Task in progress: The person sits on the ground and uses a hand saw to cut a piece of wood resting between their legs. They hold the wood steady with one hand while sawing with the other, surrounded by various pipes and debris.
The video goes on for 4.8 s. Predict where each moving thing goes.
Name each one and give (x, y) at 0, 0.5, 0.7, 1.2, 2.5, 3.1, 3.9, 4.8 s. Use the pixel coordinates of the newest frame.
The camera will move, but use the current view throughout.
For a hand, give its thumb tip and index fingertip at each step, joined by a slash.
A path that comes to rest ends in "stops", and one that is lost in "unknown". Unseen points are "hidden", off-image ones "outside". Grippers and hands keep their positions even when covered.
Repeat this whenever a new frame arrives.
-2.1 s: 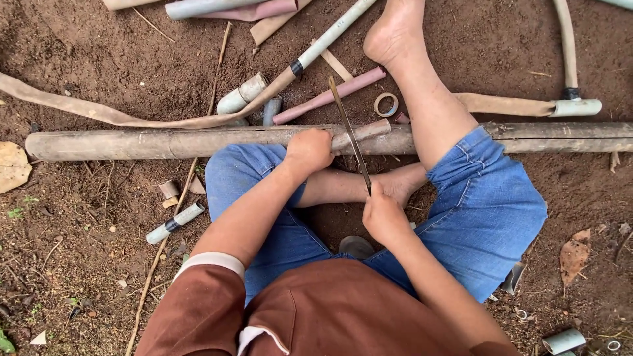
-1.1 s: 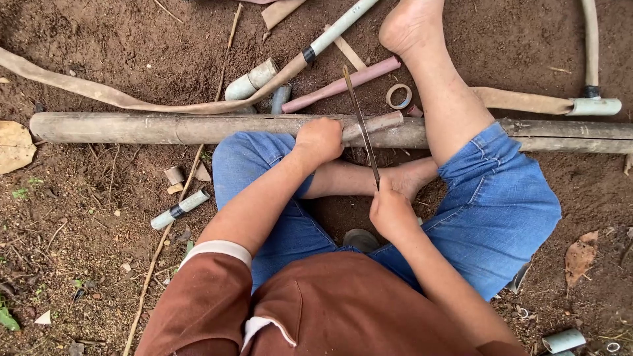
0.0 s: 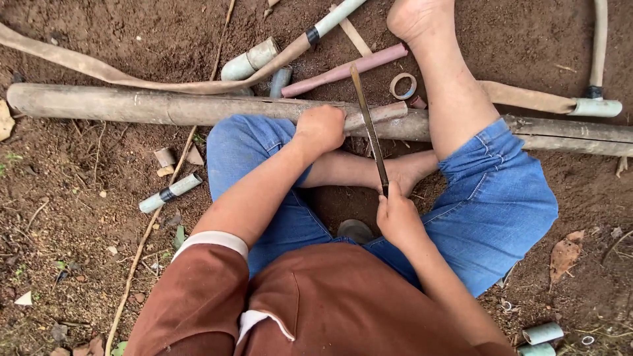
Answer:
hand saw blade with black handle: (370, 128) (381, 138) (381, 125) (387, 114) (385, 117) (384, 114) (367, 123) (366, 120)
right hand: (384, 195)/(385, 195) (387, 203)/(378, 195) (392, 209)/(380, 200) (393, 211)/(382, 201) (395, 190)/(398, 183) (389, 179)/(385, 182) (386, 192)/(390, 184) (384, 189)/(389, 186)

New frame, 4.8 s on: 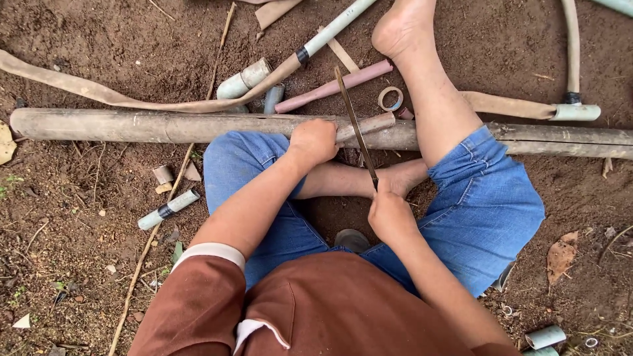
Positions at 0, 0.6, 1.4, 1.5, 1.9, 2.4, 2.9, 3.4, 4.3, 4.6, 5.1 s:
hand saw blade with black handle: (357, 130) (360, 134) (350, 105) (355, 119) (347, 101) (350, 108) (352, 113) (356, 120) (359, 133) (348, 102) (350, 102)
right hand: (377, 196)/(381, 193) (380, 203)/(386, 192) (370, 169)/(373, 168) (375, 186)/(376, 182) (370, 165)/(372, 163) (373, 172)/(376, 167) (373, 177)/(373, 175) (375, 185)/(378, 183) (377, 203)/(384, 195) (369, 170)/(373, 167) (371, 169)/(374, 164)

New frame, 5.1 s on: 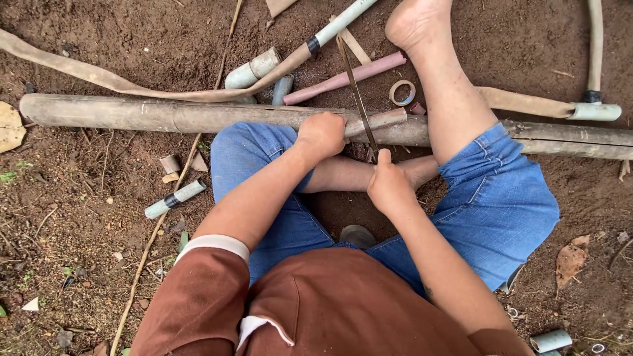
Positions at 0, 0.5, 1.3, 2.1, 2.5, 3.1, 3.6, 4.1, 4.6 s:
hand saw blade with black handle: (358, 98) (360, 102) (363, 117) (360, 106) (367, 126) (364, 122) (367, 133) stops
right hand: (379, 167)/(382, 162) (380, 172)/(383, 164) (382, 183)/(384, 178) (377, 174)/(380, 168) (384, 196)/(387, 192) (379, 192)/(382, 191) (383, 201)/(390, 199) (384, 200)/(390, 197) (385, 203)/(389, 203)

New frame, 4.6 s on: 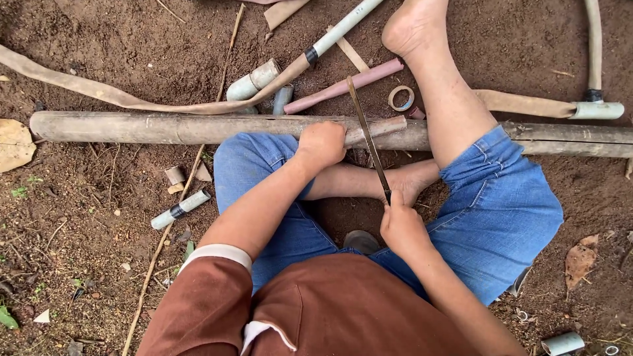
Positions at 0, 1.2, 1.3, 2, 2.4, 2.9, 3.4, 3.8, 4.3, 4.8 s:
hand saw blade with black handle: (369, 138) (367, 129) (366, 130) (411, 113) (395, 114) (369, 135) (365, 125) (356, 109) (364, 127) (359, 108)
left hand: (336, 146)/(331, 142) (339, 147)/(333, 142) (340, 147)/(332, 141) (342, 147)/(333, 141) (350, 149)/(334, 139) (347, 148)/(334, 140) (343, 146)/(332, 141) (338, 142)/(331, 143) (344, 146)/(330, 140) (344, 148)/(332, 141)
right hand: (387, 208)/(392, 207) (385, 199)/(390, 195) (386, 199)/(392, 195) (404, 203)/(407, 193) (398, 199)/(405, 176) (387, 204)/(392, 193) (384, 193)/(387, 192) (378, 171)/(379, 167) (384, 189)/(388, 187) (381, 169)/(386, 161)

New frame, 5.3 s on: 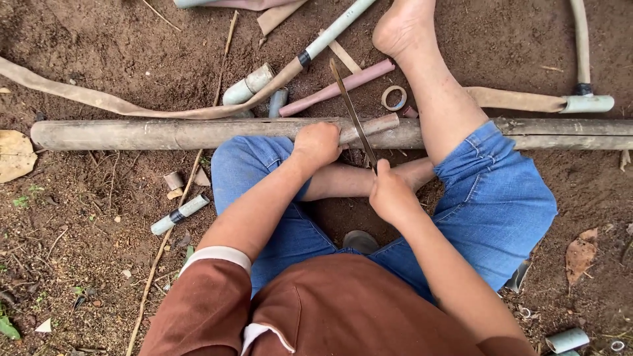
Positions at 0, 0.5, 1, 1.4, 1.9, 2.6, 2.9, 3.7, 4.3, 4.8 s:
hand saw blade with black handle: (356, 119) (355, 116) (357, 123) (360, 135) (365, 140) (351, 111) (363, 134) (355, 118) (361, 131) (353, 107)
right hand: (380, 177)/(381, 173) (379, 176)/(380, 169) (379, 181)/(382, 178) (381, 199)/(385, 198) (388, 204)/(392, 201) (374, 173)/(379, 167) (383, 202)/(388, 197) (377, 177)/(379, 173) (381, 198)/(387, 195) (374, 170)/(378, 166)

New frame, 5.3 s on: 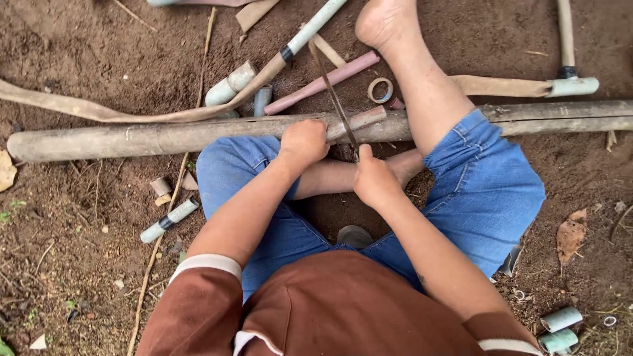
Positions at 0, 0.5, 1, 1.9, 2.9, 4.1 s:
hand saw blade with black handle: (336, 102) (343, 120) (340, 109) (352, 129) (370, 121) (340, 108)
left hand: (321, 145)/(314, 139) (326, 145)/(315, 135) (323, 145)/(315, 139) (323, 144)/(319, 143) (342, 138)/(325, 129) (330, 141)/(317, 133)
right hand: (362, 167)/(365, 160) (370, 184)/(372, 182) (366, 173)/(369, 162) (375, 198)/(382, 180) (386, 194)/(391, 175) (366, 172)/(368, 166)

